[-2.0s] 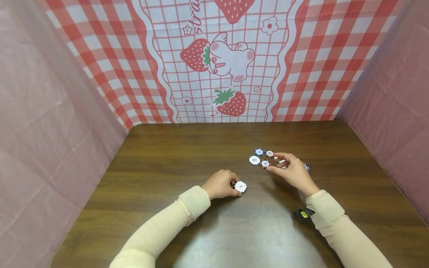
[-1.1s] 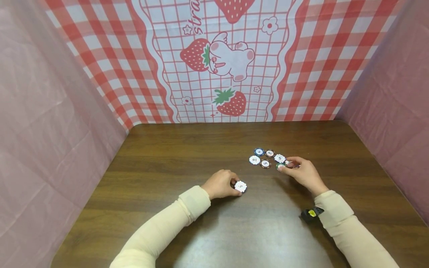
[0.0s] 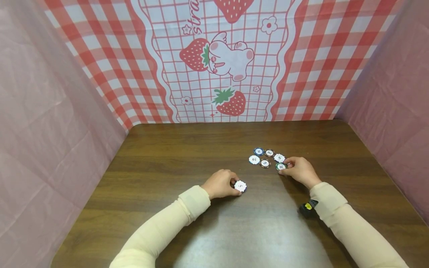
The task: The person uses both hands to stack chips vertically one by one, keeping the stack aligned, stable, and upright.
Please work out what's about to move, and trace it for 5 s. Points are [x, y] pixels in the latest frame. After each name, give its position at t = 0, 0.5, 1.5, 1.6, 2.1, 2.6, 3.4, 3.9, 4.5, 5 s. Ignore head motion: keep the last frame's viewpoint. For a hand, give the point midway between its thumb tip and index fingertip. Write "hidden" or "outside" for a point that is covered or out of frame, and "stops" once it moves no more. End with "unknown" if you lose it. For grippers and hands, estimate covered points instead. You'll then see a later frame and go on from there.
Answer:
green poker chip: [281, 167] [281, 167] [278, 165] [277, 165] [273, 163] [265, 164] [246, 173] [242, 178] [241, 183] [240, 184]
right hand: [285, 167] [284, 167] [283, 166] [282, 165] [278, 164] [269, 165] [251, 173] [246, 179] [246, 184] [245, 186]

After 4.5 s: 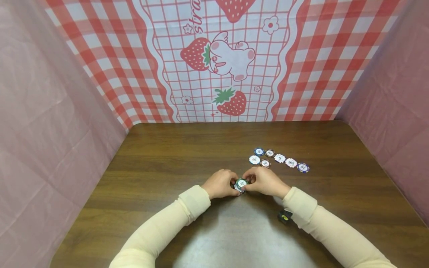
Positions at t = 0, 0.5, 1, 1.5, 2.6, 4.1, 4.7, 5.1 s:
right hand: [246, 184] [245, 186] [245, 186] [245, 185] [261, 159] [268, 162] stops

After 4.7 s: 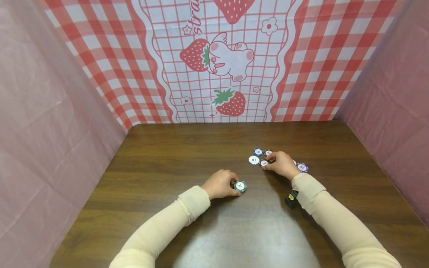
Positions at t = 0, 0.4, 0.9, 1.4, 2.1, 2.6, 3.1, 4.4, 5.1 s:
black poker chip: [264, 163] [265, 163] [264, 162] [259, 162] [249, 168] [243, 176] [241, 180] [240, 185] [240, 185]
right hand: [268, 163] [268, 164] [268, 163] [263, 164] [253, 169] [248, 176] [245, 182] stops

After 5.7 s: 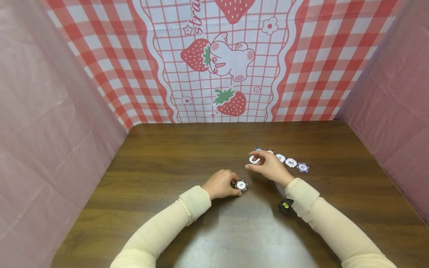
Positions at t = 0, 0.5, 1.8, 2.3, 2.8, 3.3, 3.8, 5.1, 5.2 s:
blue and white 10 poker chip: [254, 160] [254, 160] [254, 160] [253, 160] [253, 160] [252, 158] [247, 164] [241, 184] [241, 184]
right hand: [251, 160] [256, 154] [257, 159] [257, 161] [257, 161] [256, 159] [250, 166] [245, 184] [245, 185]

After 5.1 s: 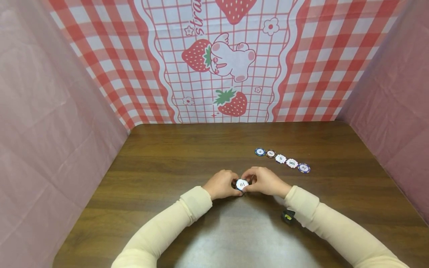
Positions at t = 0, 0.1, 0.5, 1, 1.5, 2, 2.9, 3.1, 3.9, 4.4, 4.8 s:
right hand: [246, 185] [246, 185] [246, 186] [246, 183] [253, 173] [269, 164] [308, 157] [309, 159] [307, 164] stops

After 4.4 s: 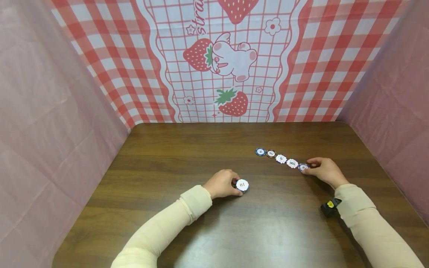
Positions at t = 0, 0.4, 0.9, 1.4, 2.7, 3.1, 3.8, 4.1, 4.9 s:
purple poker chip: [304, 168] [304, 168] [304, 168] [304, 168] [292, 160] [281, 158] [262, 162] [255, 167] [245, 177]
right hand: [307, 166] [306, 167] [306, 168] [306, 167] [296, 160] [285, 160] [266, 163] [258, 168] [249, 177]

